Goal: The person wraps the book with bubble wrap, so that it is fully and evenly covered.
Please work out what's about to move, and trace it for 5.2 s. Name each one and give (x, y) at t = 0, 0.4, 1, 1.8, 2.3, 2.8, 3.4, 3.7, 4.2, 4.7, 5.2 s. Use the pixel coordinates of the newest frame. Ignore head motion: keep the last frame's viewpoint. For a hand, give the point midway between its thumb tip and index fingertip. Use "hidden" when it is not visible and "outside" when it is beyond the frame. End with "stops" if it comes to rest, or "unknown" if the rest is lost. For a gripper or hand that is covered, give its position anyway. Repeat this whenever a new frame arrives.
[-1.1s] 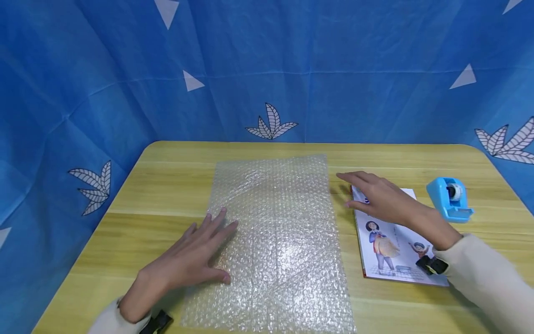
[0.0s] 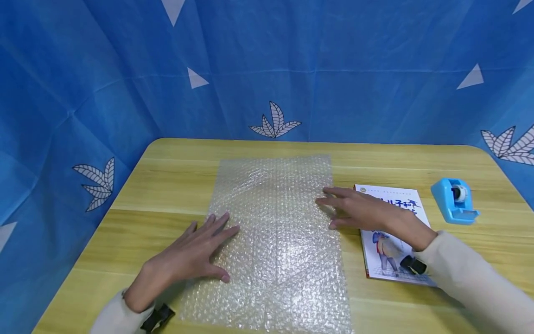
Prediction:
clear bubble wrap sheet: (270, 232) (267, 233) (261, 228) (253, 224) stops
left hand: (237, 250) (229, 245) (215, 232) (206, 216) (203, 213) (203, 212) (222, 205) (246, 205) (299, 213) (340, 214) (357, 217)
right hand: (323, 215) (321, 220) (312, 230) (301, 233) (298, 233) (298, 234) (317, 227) (333, 224) (371, 223) (408, 219) (430, 221)

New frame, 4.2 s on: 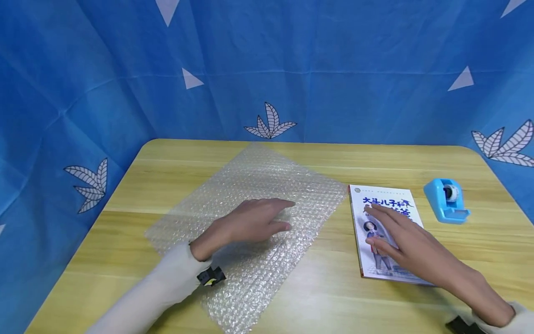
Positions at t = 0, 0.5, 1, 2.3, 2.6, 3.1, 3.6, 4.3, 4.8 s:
white illustrated children's book: (385, 223) (385, 223) (385, 223) (394, 235) (394, 234) (396, 227) (394, 223) (371, 219) (353, 218)
left hand: (294, 213) (334, 214) (351, 216) (357, 223) (369, 225) (373, 218) (369, 214) (340, 210) (320, 210)
right hand: (365, 223) (402, 218) (423, 220) (428, 225) (426, 227) (424, 229) (417, 231) (403, 223) (382, 220)

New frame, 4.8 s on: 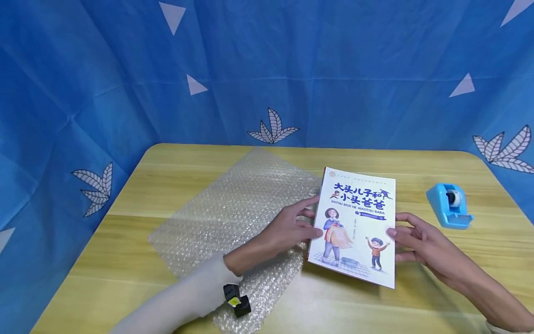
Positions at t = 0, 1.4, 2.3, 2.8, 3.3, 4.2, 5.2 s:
clear bubble wrap sheet: (248, 223) (248, 223) (248, 223) (248, 223) (248, 223) (248, 223) (296, 198)
white illustrated children's book: (355, 225) (279, 222) (252, 223) (247, 222) stops
left hand: (322, 214) (251, 217) (225, 218) (220, 217) (220, 216) (220, 221) (221, 230)
right hand: (384, 225) (310, 221) (281, 223) (273, 223) (273, 221) (278, 219) (276, 230)

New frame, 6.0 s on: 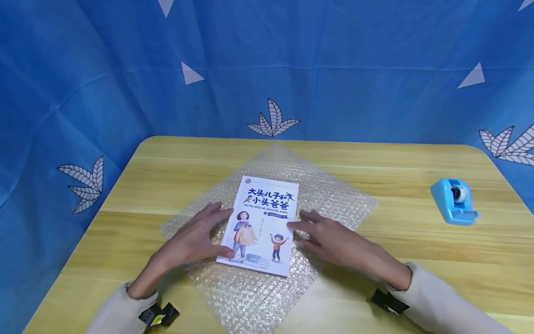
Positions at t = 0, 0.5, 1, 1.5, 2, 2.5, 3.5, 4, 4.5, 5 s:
clear bubble wrap sheet: (317, 198) (337, 203) (358, 207) (373, 206) stops
white illustrated children's book: (261, 224) (281, 226) (299, 228) (317, 228) stops
left hand: (236, 229) (253, 229) (271, 227) (287, 225) (287, 226) (287, 228) stops
right hand: (296, 233) (314, 238) (331, 240) (349, 240) (349, 238) (350, 238) (352, 238) (352, 239) (354, 237) (356, 236)

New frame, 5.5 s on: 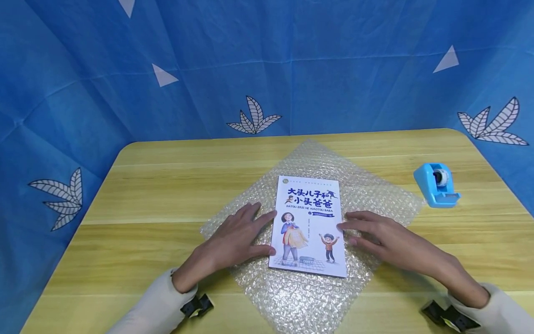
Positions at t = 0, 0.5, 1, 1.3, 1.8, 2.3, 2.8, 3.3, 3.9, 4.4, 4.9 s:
left hand: (276, 230) (276, 234) (287, 254) (291, 275) (285, 287) (290, 257) (286, 240) (295, 230) (303, 231) (300, 211) (303, 209)
right hand: (343, 233) (343, 234) (343, 234) (343, 234) (343, 234) (343, 234) (341, 234) (337, 239) stops

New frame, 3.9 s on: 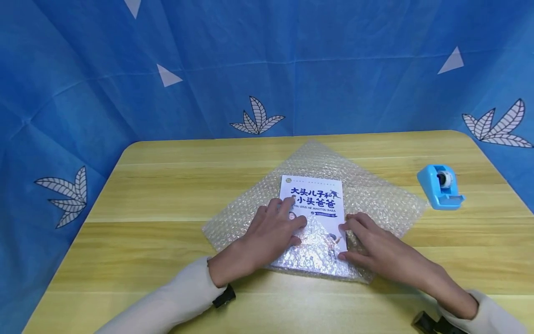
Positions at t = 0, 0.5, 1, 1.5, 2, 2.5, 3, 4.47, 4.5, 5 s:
clear bubble wrap sheet: (360, 199) (360, 198) (360, 197) (360, 197) (360, 197) (360, 198) hidden (355, 225) (354, 225) (356, 220)
left hand: (305, 232) (303, 212) (306, 209) (306, 209) (308, 212) (309, 213) unknown
right hand: (338, 241) (338, 242) (338, 243) (337, 242) (337, 241) (338, 235) (342, 228) (333, 190) (333, 189) (323, 174)

